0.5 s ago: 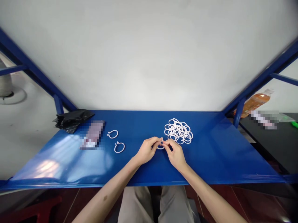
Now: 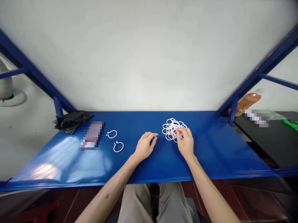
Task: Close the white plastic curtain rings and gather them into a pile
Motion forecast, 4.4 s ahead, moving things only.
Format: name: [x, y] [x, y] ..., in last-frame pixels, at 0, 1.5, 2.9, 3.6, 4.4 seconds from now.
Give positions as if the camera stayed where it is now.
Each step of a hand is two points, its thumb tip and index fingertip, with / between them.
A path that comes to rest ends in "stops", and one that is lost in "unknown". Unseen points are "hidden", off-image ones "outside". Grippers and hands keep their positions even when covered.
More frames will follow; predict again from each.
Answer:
white plastic curtain ring: [119, 147] [152, 140] [156, 141] [180, 131] hidden
white plastic curtain ring: [112, 134] [112, 134] [112, 134] [112, 134] [139, 131]
left hand: [156, 138]/[159, 136] [148, 137]/[151, 136] [158, 140]/[158, 139] [134, 130]/[129, 125] [142, 135]/[147, 134]
right hand: [178, 132]/[176, 130] [154, 141]/[152, 137] [159, 141]/[157, 139] [177, 130]/[176, 130] [166, 137]/[163, 136]

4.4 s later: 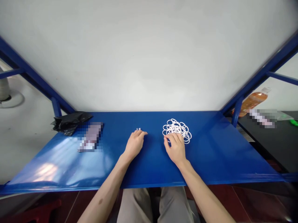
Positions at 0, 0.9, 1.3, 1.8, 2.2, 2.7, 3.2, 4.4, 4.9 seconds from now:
white plastic curtain ring: [138, 132] [152, 138] [155, 139] [156, 142] [157, 144] [187, 132] [187, 136] hidden hidden
left hand: [142, 136]/[147, 134] [155, 140]/[152, 135] [158, 142]/[154, 136] [155, 139]/[155, 140] [154, 142]/[157, 145] [150, 138]/[150, 134] stops
right hand: [166, 138]/[163, 137] [160, 141]/[158, 139] [159, 139]/[159, 138] [160, 141]/[157, 142] [159, 145]/[155, 146] [184, 129]/[182, 129] [184, 132]/[182, 131] [166, 126]/[172, 119] [169, 127]/[173, 122]

